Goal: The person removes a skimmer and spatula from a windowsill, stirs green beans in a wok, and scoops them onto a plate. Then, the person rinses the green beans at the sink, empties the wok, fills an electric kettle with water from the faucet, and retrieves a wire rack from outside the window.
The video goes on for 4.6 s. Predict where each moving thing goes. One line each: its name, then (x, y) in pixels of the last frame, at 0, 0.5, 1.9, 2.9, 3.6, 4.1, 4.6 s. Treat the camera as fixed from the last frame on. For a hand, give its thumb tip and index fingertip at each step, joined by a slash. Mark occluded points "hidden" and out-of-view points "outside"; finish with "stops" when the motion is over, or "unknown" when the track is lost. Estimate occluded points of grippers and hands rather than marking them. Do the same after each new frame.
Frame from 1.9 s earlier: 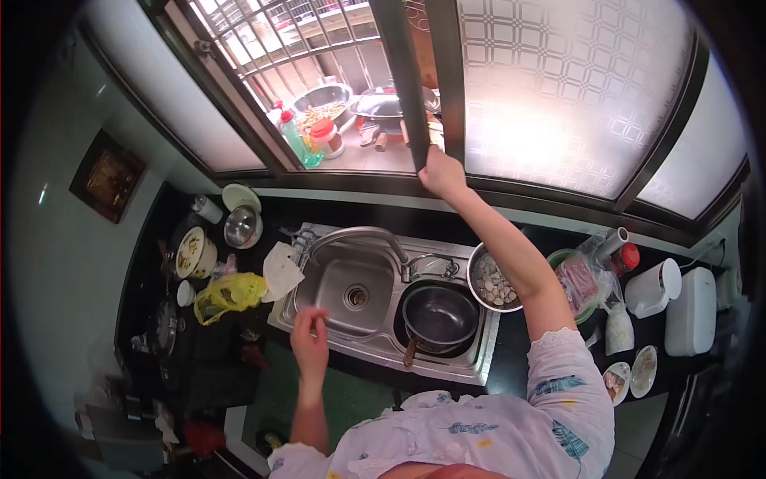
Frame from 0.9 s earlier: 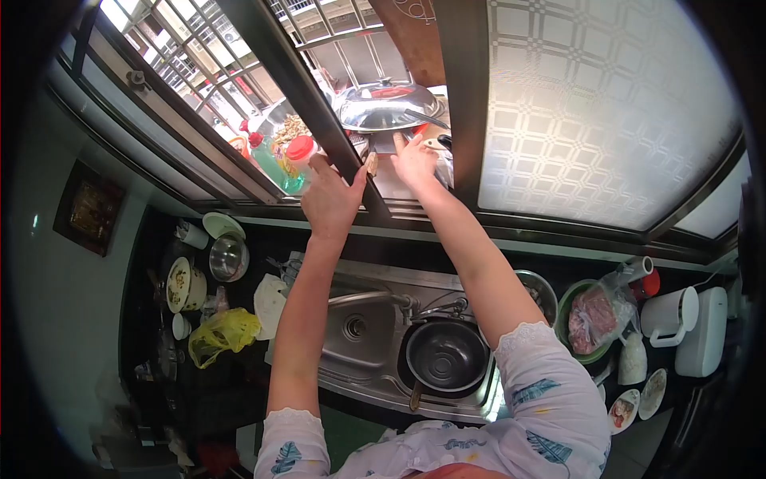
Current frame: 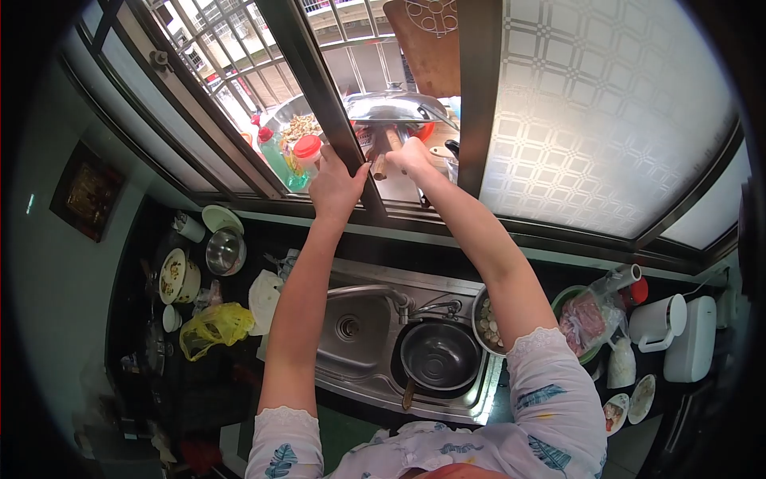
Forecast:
sliding window with dark frame: (321, 96) (320, 92) (441, 113) hidden hidden hidden hidden
perforated metal skimmer: (413, 162) (399, 155) (602, 387) (563, 464) outside hidden hidden
metal spatula with wooden handle: (397, 144) (382, 142) (614, 408) outside hidden hidden hidden
left hand: (366, 168)/(332, 154) (365, 167)/(330, 153) (454, 204)/(432, 172) outside outside unknown
right hand: (385, 160)/(401, 160) (371, 143)/(379, 149) outside/(594, 447) outside unknown

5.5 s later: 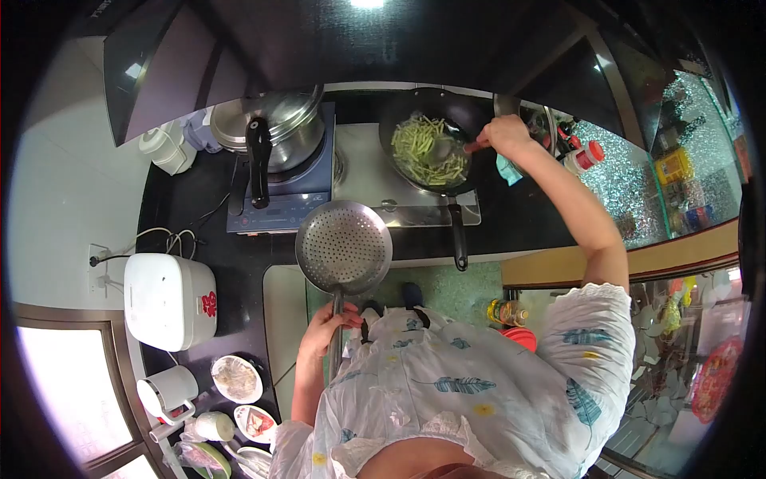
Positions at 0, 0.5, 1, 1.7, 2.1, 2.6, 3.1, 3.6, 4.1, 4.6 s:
perforated metal skimmer: (342, 261) (358, 254) (356, 253) (365, 247) (359, 249) (358, 250) (360, 250) stops
metal spatula with wooden handle: (464, 148) (463, 147) (428, 127) (466, 138) (475, 166) (474, 142) (467, 145) (435, 140) (478, 130) (453, 133)
green beans: (425, 150) (433, 145) (438, 157) (435, 155) (436, 150) (435, 142) (432, 154) (437, 153) (438, 158) (425, 149)
left hand: (344, 316)/(353, 309) (360, 312)/(369, 302) (361, 310)/(369, 300) (367, 303)/(376, 293) (364, 304)/(372, 294) (363, 305)/(371, 296) (366, 306)/(373, 297) stops
right hand: (482, 146)/(489, 142) (474, 146)/(489, 141) (427, 126)/(444, 115) (468, 138)/(494, 143) (494, 155)/(486, 152) (481, 141)/(492, 132) (480, 142)/(485, 131) (439, 142)/(454, 131) (487, 123)/(501, 131) (471, 136)/(473, 141)

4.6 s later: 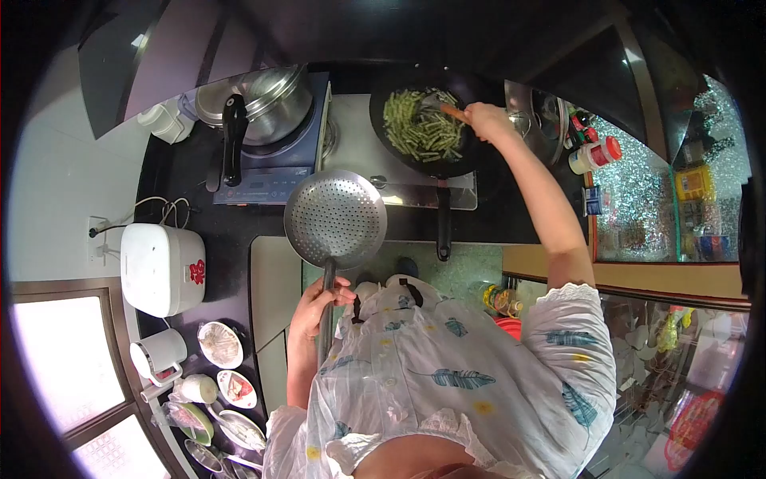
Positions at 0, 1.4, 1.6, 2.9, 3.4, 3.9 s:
perforated metal skimmer: (334, 235) (347, 219) (353, 210) (289, 294) (213, 412) (220, 422)
metal spatula with wooden handle: (448, 110) (509, 166) (540, 192) (492, 202) stops
left hand: (334, 294)/(345, 283) (345, 276)/(354, 267) (353, 266)/(362, 258) (340, 328)/(344, 315) (269, 404)/(273, 389) (268, 415)/(263, 413)
right hand: (468, 115)/(470, 120) (522, 211)/(518, 203) (555, 238)/(549, 232) (380, 347)/(374, 348) (296, 430)/(295, 422) (288, 448)/(288, 441)

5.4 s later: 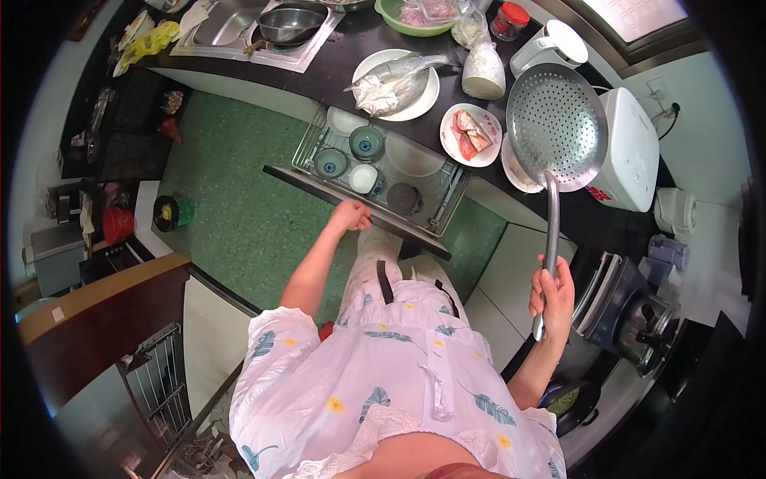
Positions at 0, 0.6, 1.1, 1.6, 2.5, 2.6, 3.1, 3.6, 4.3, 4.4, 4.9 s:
perforated metal skimmer: (555, 146) (545, 110) (544, 137) (549, 161) (568, 140) (570, 126) (528, 47) outside (593, 64) (611, 103) (600, 427)
white plate: (413, 158) (417, 162) (419, 165) (415, 163) (382, 171) (361, 178) (248, 81) outside outside outside outside
left hand: (363, 209)/(369, 213) (399, 164)/(396, 164) (414, 177)/(407, 179) (406, 176)/(403, 180) (352, 184)/(356, 185) (332, 194)/(336, 196) (223, 111)/(231, 108) outside/(219, 1) outside outside outside/(369, 1)
right hand: (545, 269)/(543, 259) (536, 224)/(537, 222) (535, 255)/(535, 251) (538, 286)/(539, 277) (563, 280)/(561, 262) (570, 269)/(566, 250) (554, 178)/(548, 165) (529, 78)/(527, 74) (567, 140)/(561, 133) (578, 191)/(570, 177) (541, 449)/(544, 445)

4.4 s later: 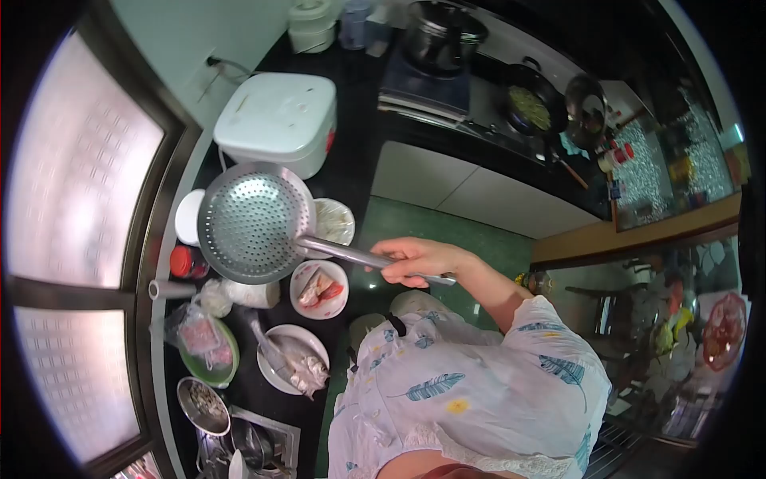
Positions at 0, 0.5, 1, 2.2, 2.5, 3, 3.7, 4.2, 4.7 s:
perforated metal skimmer: (273, 229) (559, 103) (572, 98) (551, 96) (559, 95) (560, 102) (574, 94) (563, 104) (566, 87)
green beans: (529, 108) (529, 108) (529, 108) (528, 104) (534, 99) (546, 103) stops
white plate: (237, 465) (225, 428) (394, 191) (502, 121) (503, 121) (509, 121) stops
left hand: (213, 455)/(219, 458) (253, 434)/(249, 423) (398, 235)/(388, 223) (492, 129)/(486, 128) (496, 129)/(488, 129) (502, 128)/(495, 127) stops
right hand: (387, 276)/(370, 271) (582, 167)/(578, 161) (582, 132)/(585, 128) (569, 133)/(570, 132) (581, 138)/(583, 137) (591, 151)/(592, 145) (585, 128)/(588, 124) (570, 141)/(571, 141) (577, 122)/(581, 117)

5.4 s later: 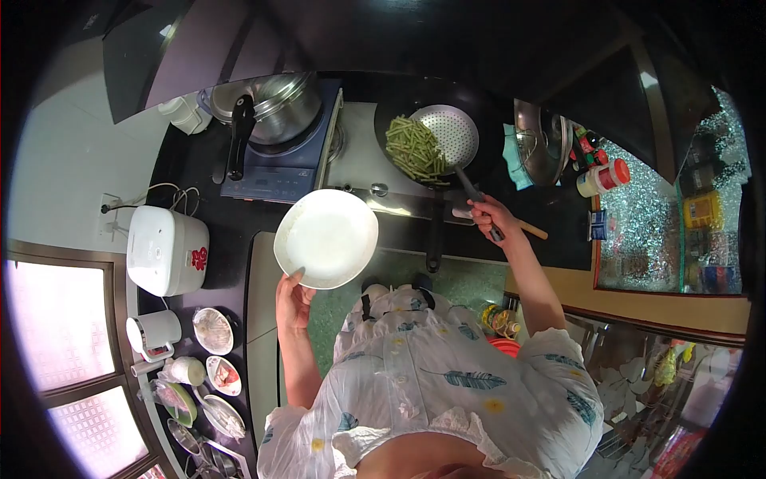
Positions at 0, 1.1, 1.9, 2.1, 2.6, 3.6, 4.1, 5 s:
perforated metal skimmer: (445, 146) (482, 125) (474, 106) (494, 104) (488, 132) (465, 124) (480, 129) (474, 112)
green beans: (414, 148) (442, 119) (423, 128) (418, 132) (368, 135) (361, 148) (378, 140) (435, 130)
white plate: (326, 238) (376, 167) (423, 133) (416, 140) (369, 139) (360, 152) (378, 143) (436, 132)
left hand: (297, 272)/(300, 260) (354, 193)/(354, 181) (409, 162)/(407, 151) (400, 170)/(399, 159) (352, 171)/(352, 162) (342, 183)/(341, 171) (363, 169)/(362, 160) (421, 154)/(421, 144)
right hand: (476, 203)/(473, 201) (509, 189)/(505, 186) (511, 200)/(523, 192) (516, 189)/(527, 179) (509, 191)/(516, 183) (489, 181)/(487, 180) (515, 195)/(510, 192) (521, 193)/(529, 181)

